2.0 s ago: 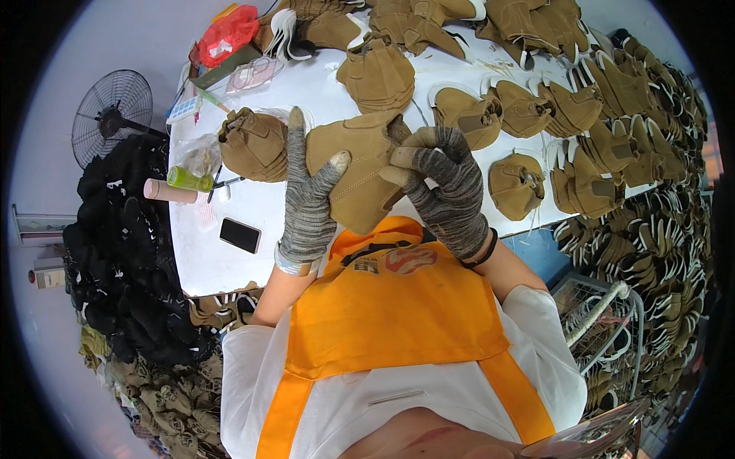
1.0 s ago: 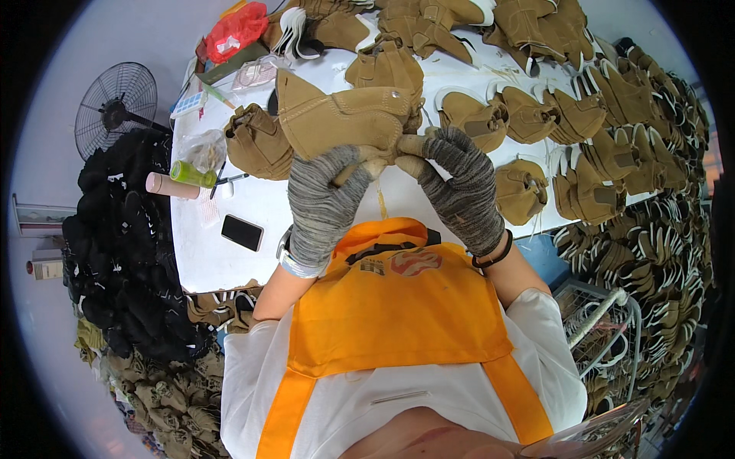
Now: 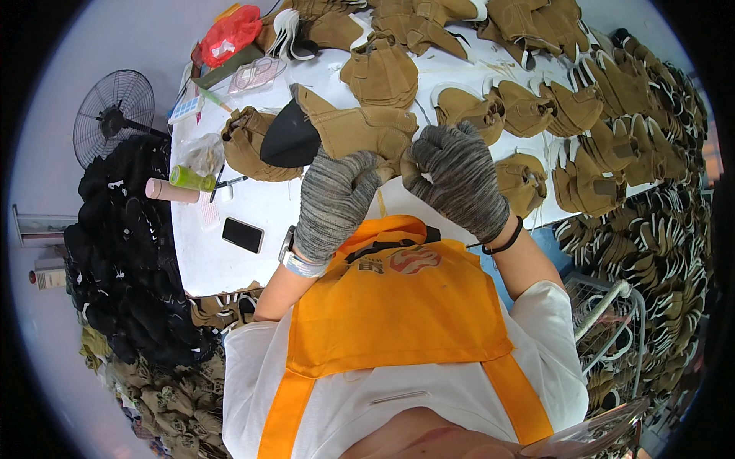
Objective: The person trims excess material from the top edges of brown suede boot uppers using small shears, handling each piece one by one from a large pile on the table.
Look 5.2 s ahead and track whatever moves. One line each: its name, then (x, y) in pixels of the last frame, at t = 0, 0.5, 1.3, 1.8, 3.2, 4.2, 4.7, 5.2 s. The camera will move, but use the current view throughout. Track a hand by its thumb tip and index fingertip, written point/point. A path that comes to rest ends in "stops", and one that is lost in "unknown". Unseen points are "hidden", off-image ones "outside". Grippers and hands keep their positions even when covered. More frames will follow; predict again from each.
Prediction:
brown suede boot upper: (350, 132) (345, 131) (353, 135) (350, 131) (330, 130) (347, 140) (329, 133) (327, 129)
small pink shears: hidden hidden hidden hidden (437, 179) (412, 160) (385, 141) (386, 140)
left hand: (377, 172)/(372, 160) (364, 168)/(357, 156) (372, 170)/(362, 161) (373, 173)/(366, 163) (345, 157)/(339, 150) (370, 167)/(365, 168) (355, 153)/(347, 153) (369, 155)/(360, 151)
right hand: (410, 170)/(415, 153) (417, 152)/(417, 138) (418, 145)/(426, 133) (409, 150)/(418, 141) (446, 179)/(450, 175) (392, 150)/(389, 134) (388, 161)/(397, 151) (387, 158)/(396, 146)

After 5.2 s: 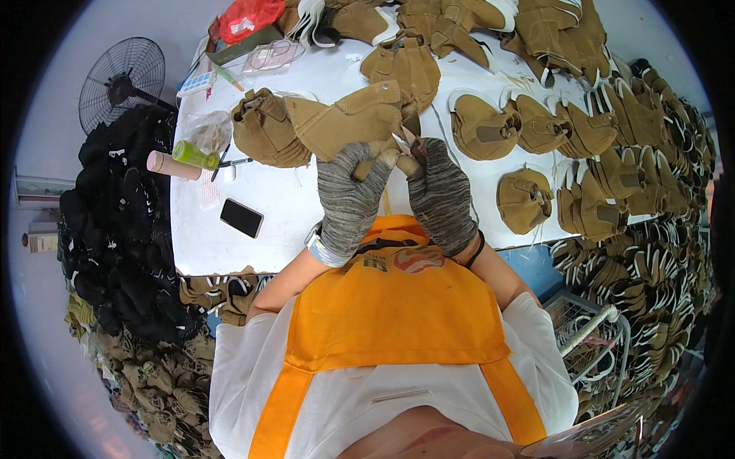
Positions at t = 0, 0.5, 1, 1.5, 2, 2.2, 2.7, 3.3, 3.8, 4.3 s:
brown suede boot upper: (348, 124) (348, 125) (362, 141) (399, 143) (368, 113) (363, 114) (334, 145) (343, 145) (347, 146) (400, 123)
small pink shears: (407, 142) (404, 144) (442, 189) hidden hidden hidden hidden hidden hidden hidden
left hand: (388, 156)/(379, 150) (384, 159)/(376, 152) (337, 152)/(345, 146) (393, 187)/(347, 134) (322, 171)/(347, 126) (320, 158)/(337, 120) (287, 141)/(322, 113) (295, 145)/(328, 116) (300, 143)/(334, 119) (343, 135)/(358, 120)
right hand: (406, 161)/(416, 150) (405, 168)/(409, 156) (447, 193)/(449, 186) (407, 188)/(401, 159) (424, 168)/(433, 126) (424, 175)/(436, 137) (393, 197)/(432, 126) (394, 200)/(412, 148) (392, 208)/(406, 152) (407, 207)/(444, 141)

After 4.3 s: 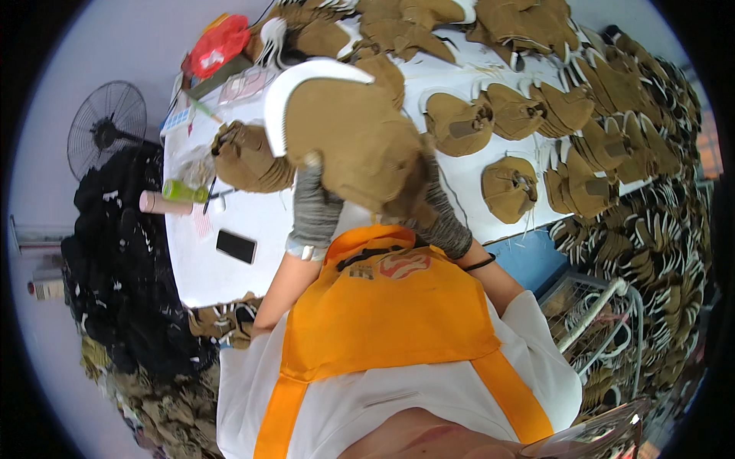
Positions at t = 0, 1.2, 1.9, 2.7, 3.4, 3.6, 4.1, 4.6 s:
brown suede boot upper: (350, 138) (553, 84) (510, 107) stops
left hand: (305, 157)/(321, 140) (403, 203)/(381, 155) (398, 214)/(399, 197) (405, 216)/(412, 200) (397, 223)/(402, 208) (395, 230)/(403, 215) (406, 227)/(417, 215) (292, 204)/(281, 203)
right hand: (381, 215)/(408, 144) (554, 110)/(562, 103) (517, 112)/(535, 101) (517, 117)/(529, 102) (420, 195)/(419, 175) (427, 198)/(425, 185) (433, 207)/(434, 200) (443, 198)/(441, 198)

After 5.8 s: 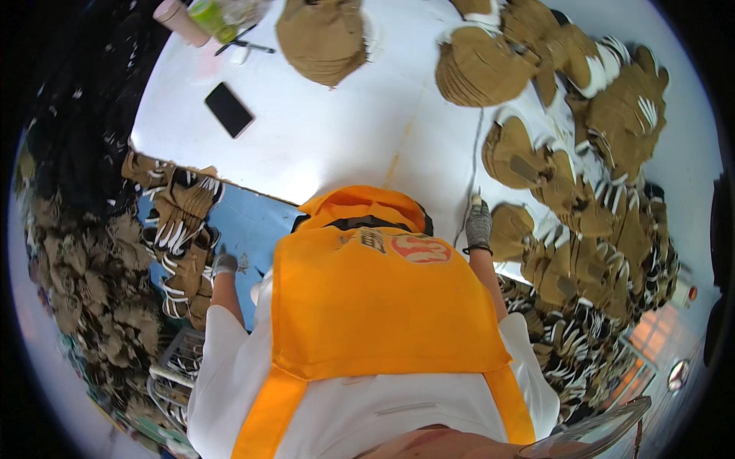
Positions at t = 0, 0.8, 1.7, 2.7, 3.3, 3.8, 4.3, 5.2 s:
brown suede boot upper: (482, 65) (482, 65) (500, 62) (433, 127) (452, 112) (456, 96) (458, 147) (428, 108)
left hand: (235, 261)/(233, 257) (262, 229)/(260, 223) (275, 201)/(277, 205) (413, 118)/(442, 116) (434, 128)/(451, 110) (433, 143)/(450, 103) (420, 130)/(450, 131) (434, 147)/(437, 116)
right hand: (475, 196)/(473, 197) (487, 164)/(512, 155) (517, 63)/(536, 61) (515, 164)/(521, 139) (518, 204)/(537, 192) (517, 207)/(551, 219) (513, 199)/(526, 214) (500, 182)/(516, 160)

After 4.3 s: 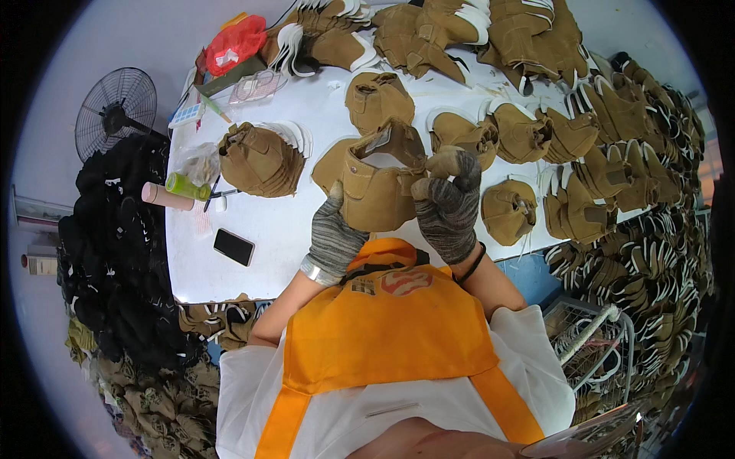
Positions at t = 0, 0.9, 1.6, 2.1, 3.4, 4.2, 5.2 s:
brown suede boot upper: (377, 178) (343, 166) (349, 176) (355, 173) (344, 168) (354, 170) (368, 154)
left hand: (331, 188)/(356, 173) (332, 193)/(335, 170) (319, 187)/(330, 171) (330, 194)/(340, 173) (328, 201)/(334, 168) (293, 184)/(316, 167) (304, 204)/(328, 205)
right hand: (411, 184)/(418, 187) (429, 178)/(423, 152) (461, 230)/(458, 217) (426, 176)/(422, 155) (427, 169)/(417, 174) (407, 166)/(385, 165) (415, 154)/(395, 148)

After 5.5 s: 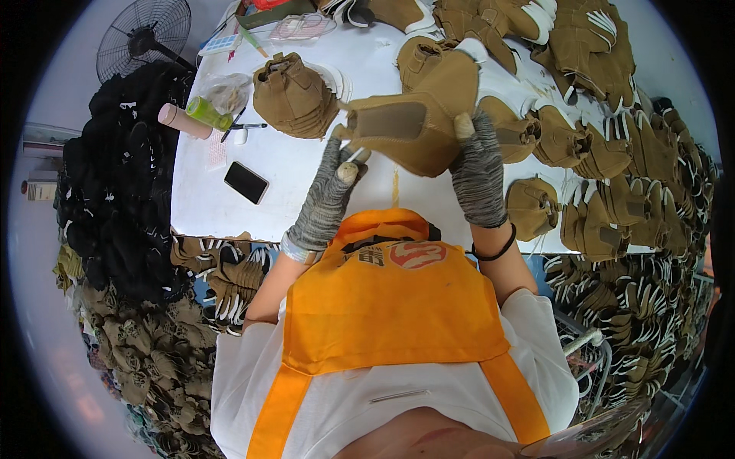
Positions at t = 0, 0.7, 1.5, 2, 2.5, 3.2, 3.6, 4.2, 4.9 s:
brown suede boot upper: (416, 115) (402, 117) (381, 137) (394, 169) (406, 151) (404, 159) stops
brown suede boot upper: (418, 55) (418, 55) (418, 55) (418, 55) (418, 55) (423, 60) (412, 66) outside (353, 30)
left hand: (342, 164)/(356, 139) (364, 149)/(341, 120) (356, 161)/(328, 134) (385, 212)/(371, 179) (399, 187)/(394, 161) (399, 187)/(391, 165) (401, 184)/(392, 162) (384, 138)/(385, 106) (333, 98)/(346, 64)
right hand: (465, 116)/(450, 109) (418, 147)/(413, 125) (408, 157)/(398, 146) (424, 182)/(421, 180) (426, 167)/(427, 160) (432, 66)/(435, 47) (432, 64)/(436, 52) (491, 47)/(507, 37) (444, 119)/(453, 81)

